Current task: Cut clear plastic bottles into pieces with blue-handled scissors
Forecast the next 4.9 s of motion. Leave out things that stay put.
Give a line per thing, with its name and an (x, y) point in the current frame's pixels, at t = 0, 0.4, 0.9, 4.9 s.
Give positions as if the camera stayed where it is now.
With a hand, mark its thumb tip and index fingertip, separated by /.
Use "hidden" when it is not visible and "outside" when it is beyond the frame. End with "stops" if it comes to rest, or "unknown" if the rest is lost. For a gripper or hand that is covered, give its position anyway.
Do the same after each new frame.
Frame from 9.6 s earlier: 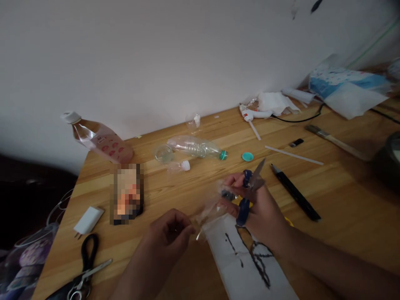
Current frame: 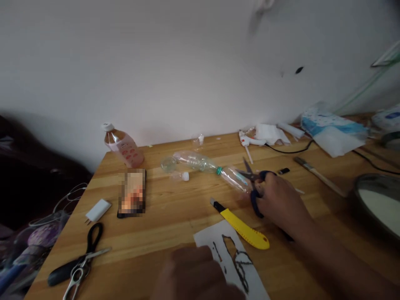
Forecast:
blue-handled scissors: (256, 183) (256, 225) (225, 224) hidden
cut clear plastic bottle body: (238, 180) (230, 213) (204, 214) (175, 186)
left hand: (207, 277)/(213, 267) (185, 236)/(197, 226) (185, 236)/(189, 226) (177, 198)/(177, 203)
right hand: (248, 192)/(259, 185) (241, 218)/(238, 198) (229, 210)/(217, 214) unknown

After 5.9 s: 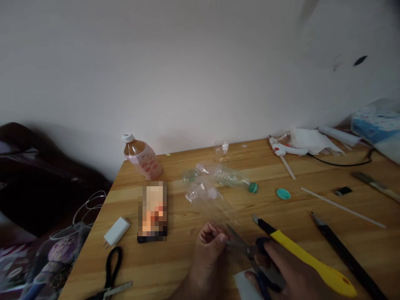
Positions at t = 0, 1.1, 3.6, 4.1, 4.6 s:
blue-handled scissors: (252, 255) (251, 253) (259, 267) (254, 267) (251, 269)
cut clear plastic bottle body: (211, 208) (217, 204) (210, 215) (211, 212) (204, 213)
left hand: (223, 236)/(220, 241) (228, 237)/(229, 244) (240, 244)/(238, 251) (236, 239)/(234, 239) (230, 238)/(228, 249)
right hand: (258, 267)/(257, 252) (261, 264)/(255, 252) (243, 279)/(246, 284) (241, 283)/(251, 290) (238, 286)/(245, 292)

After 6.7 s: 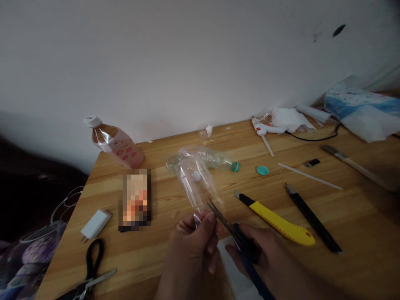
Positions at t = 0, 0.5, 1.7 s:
cut clear plastic bottle body: (199, 185) (202, 184) (206, 188)
left hand: (219, 211)/(215, 228) (219, 209)/(216, 226) (224, 214)/(219, 238)

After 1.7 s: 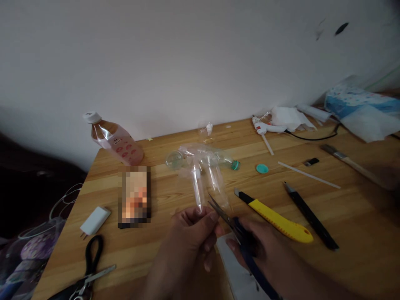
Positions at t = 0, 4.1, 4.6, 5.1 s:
blue-handled scissors: (236, 232) (295, 208) (309, 214) (330, 221)
cut clear plastic bottle body: (206, 185) (247, 200) (253, 209) (215, 263)
left hand: (223, 211)/(218, 234) (228, 218)/(208, 204) (222, 215)/(200, 200) (194, 248)/(203, 224)
right hand: (228, 242)/(233, 246) (247, 216)/(258, 195) unknown

